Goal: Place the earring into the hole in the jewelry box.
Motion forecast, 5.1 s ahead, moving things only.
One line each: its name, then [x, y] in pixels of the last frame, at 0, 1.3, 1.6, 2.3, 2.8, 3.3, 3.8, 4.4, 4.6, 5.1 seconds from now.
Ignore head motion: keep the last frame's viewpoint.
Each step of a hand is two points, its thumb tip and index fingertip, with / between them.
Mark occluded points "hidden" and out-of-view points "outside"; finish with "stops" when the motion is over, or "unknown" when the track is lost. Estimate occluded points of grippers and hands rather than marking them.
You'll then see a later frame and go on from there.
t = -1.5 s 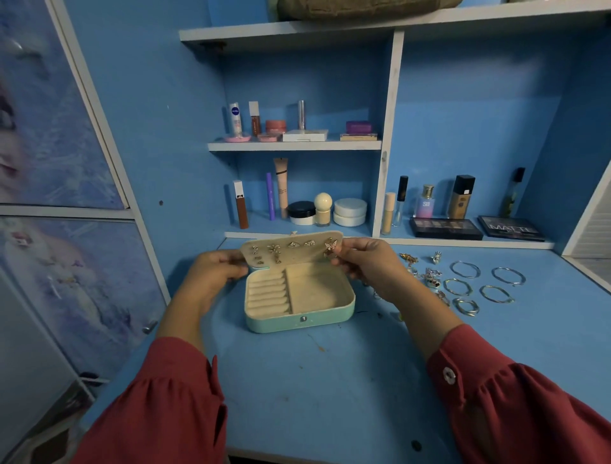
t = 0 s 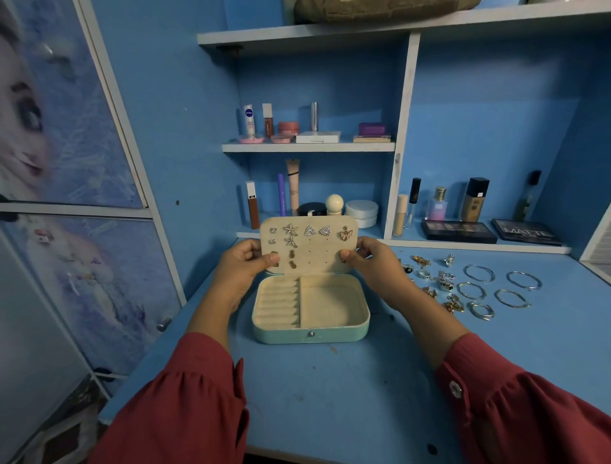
green gem stud earring: hidden hidden [414, 319] [414, 319] [394, 287] [329, 253] [325, 243] stops
right hand: [342, 247]/[341, 246] [346, 232]/[346, 232] [347, 233]/[347, 231] [408, 311]/[405, 302] [394, 289]/[393, 284] [333, 254]/[348, 238] [333, 243]/[342, 233] [332, 241]/[348, 212] [331, 242]/[356, 205] [343, 233]/[352, 215]

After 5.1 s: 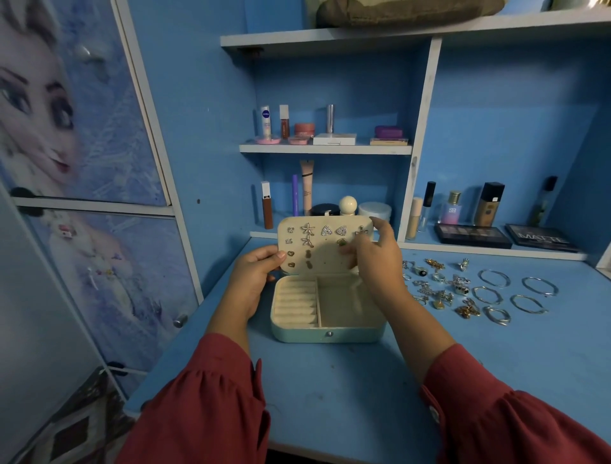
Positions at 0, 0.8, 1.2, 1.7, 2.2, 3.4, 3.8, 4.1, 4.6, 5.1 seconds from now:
green gem stud earring: [342, 244] [344, 252] [344, 259] hidden hidden hidden hidden hidden hidden hidden
left hand: [284, 254]/[289, 250] [283, 260]/[288, 254] [282, 264]/[286, 259] [278, 239]/[287, 233] [403, 315]/[400, 320] [354, 241]/[357, 237] [342, 255]/[354, 244] [347, 259]/[356, 248] [345, 264]/[355, 254] [340, 257]/[353, 252]
right hand: [361, 235]/[369, 217] [371, 234]/[355, 247] [377, 250]/[350, 257] [376, 260]/[357, 255] [374, 265]/[360, 258] [379, 265]/[365, 258] [376, 267]/[359, 258] [376, 267]/[359, 258] [376, 268]/[363, 259] [374, 266]/[365, 257]

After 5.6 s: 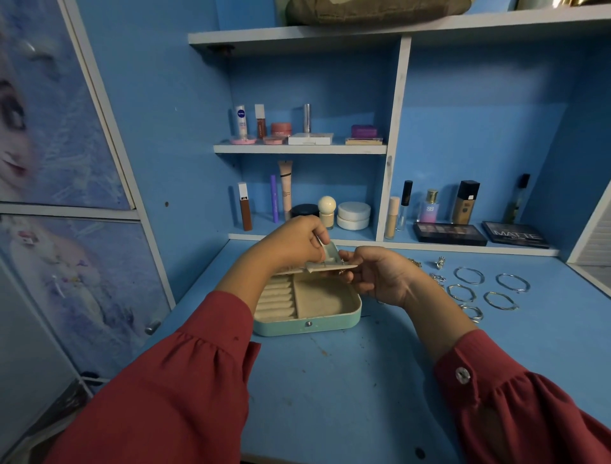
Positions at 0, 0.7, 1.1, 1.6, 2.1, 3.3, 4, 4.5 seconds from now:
mint green jewelry box: [307, 292] [308, 292] [308, 292] [305, 289] [305, 289] [304, 278] stops
left hand: [322, 255]/[330, 243] [323, 261]/[327, 243] [321, 258]/[330, 245] [311, 241]/[309, 231] [256, 281]/[266, 260] [262, 256]/[267, 250] stops
right hand: [349, 266]/[340, 258] [349, 266]/[341, 258] [347, 269]/[341, 260] [340, 261]/[332, 257] [357, 252]/[332, 248] [415, 304]/[415, 297] [412, 312]/[412, 295] [402, 298]/[397, 297]

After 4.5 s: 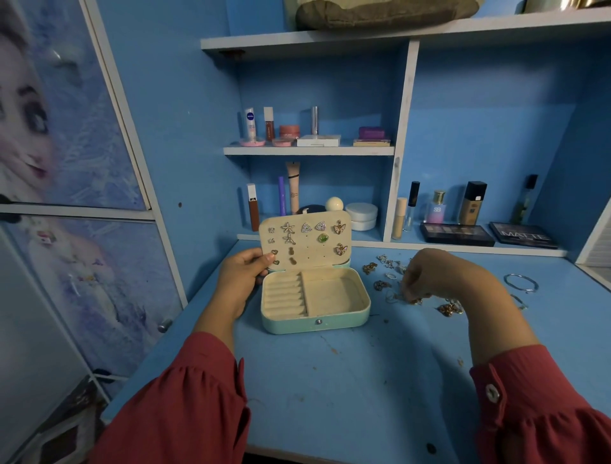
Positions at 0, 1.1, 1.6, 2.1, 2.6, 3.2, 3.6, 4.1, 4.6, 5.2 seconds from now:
mint green jewelry box: [312, 277] [313, 277] [312, 276] [318, 280] [322, 281] [322, 281] [321, 282] [322, 282] [322, 283] [322, 290]
green gem stud earring: [415, 301] hidden [364, 257] [338, 260] [333, 256] [333, 254] [333, 253] [332, 253] [333, 253] [335, 260]
left hand: [272, 255]/[276, 251] [271, 256]/[277, 253] [272, 254]/[278, 252] [276, 254]/[281, 252] [280, 257]/[284, 254] [279, 258]/[284, 254] [280, 258]/[284, 254] [280, 259]/[284, 256] [280, 262]/[284, 259] [280, 266]/[281, 259]
right hand: [411, 297]/[406, 296] [383, 315]/[374, 305] [369, 259]/[362, 254] [342, 261]/[356, 249] [339, 256]/[348, 246] [334, 252]/[347, 245] [337, 251]/[361, 220] [333, 255]/[358, 232] [363, 232]/[350, 244] [360, 246]/[338, 257]

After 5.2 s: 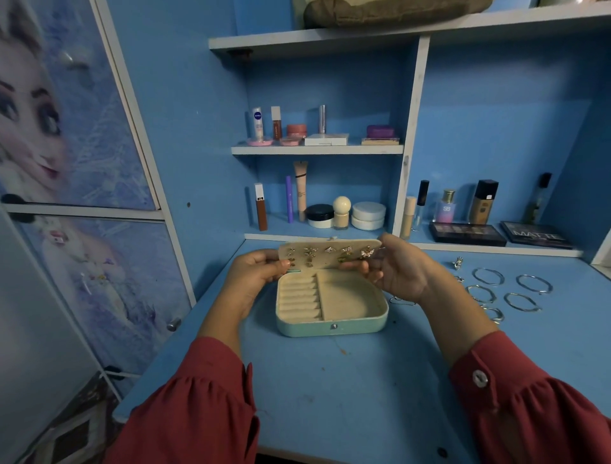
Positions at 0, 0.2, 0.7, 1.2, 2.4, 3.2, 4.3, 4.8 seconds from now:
left hand: [288, 265]/[289, 259] [283, 267]/[289, 253] [397, 303]/[390, 309] [380, 322]/[382, 324] [326, 236]/[336, 227] [339, 259]/[349, 249] [342, 260]/[350, 254] [342, 259]/[346, 258]
right hand: [369, 245]/[346, 257] [367, 248]/[344, 256] [365, 247]/[350, 258] [365, 249]/[349, 259] [363, 257]/[351, 257] stops

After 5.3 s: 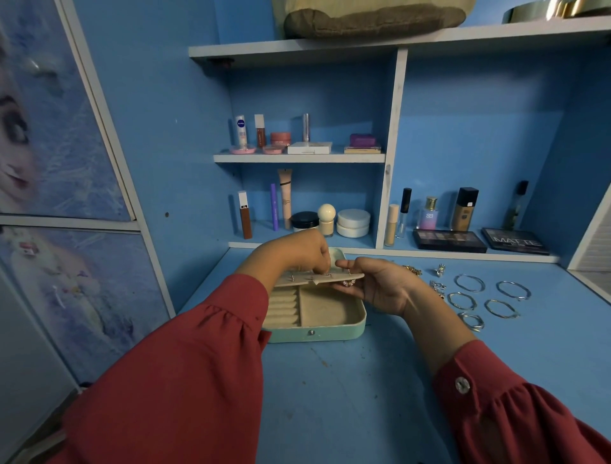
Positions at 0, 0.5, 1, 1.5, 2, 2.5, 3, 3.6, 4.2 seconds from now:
left hand: [323, 271]/[327, 271] [256, 242]/[270, 237] [273, 276]/[274, 266] [271, 274]/[272, 269] [271, 277]/[272, 268] [271, 282]/[272, 270] [270, 287]/[271, 272] [269, 288]/[271, 273] [281, 287]/[277, 280]
right hand: [343, 267]/[335, 267] [343, 263]/[334, 261] [336, 274]/[325, 268] [328, 277]/[329, 270] [327, 267]/[335, 251] [323, 278]/[328, 270] [328, 283]/[326, 276] stops

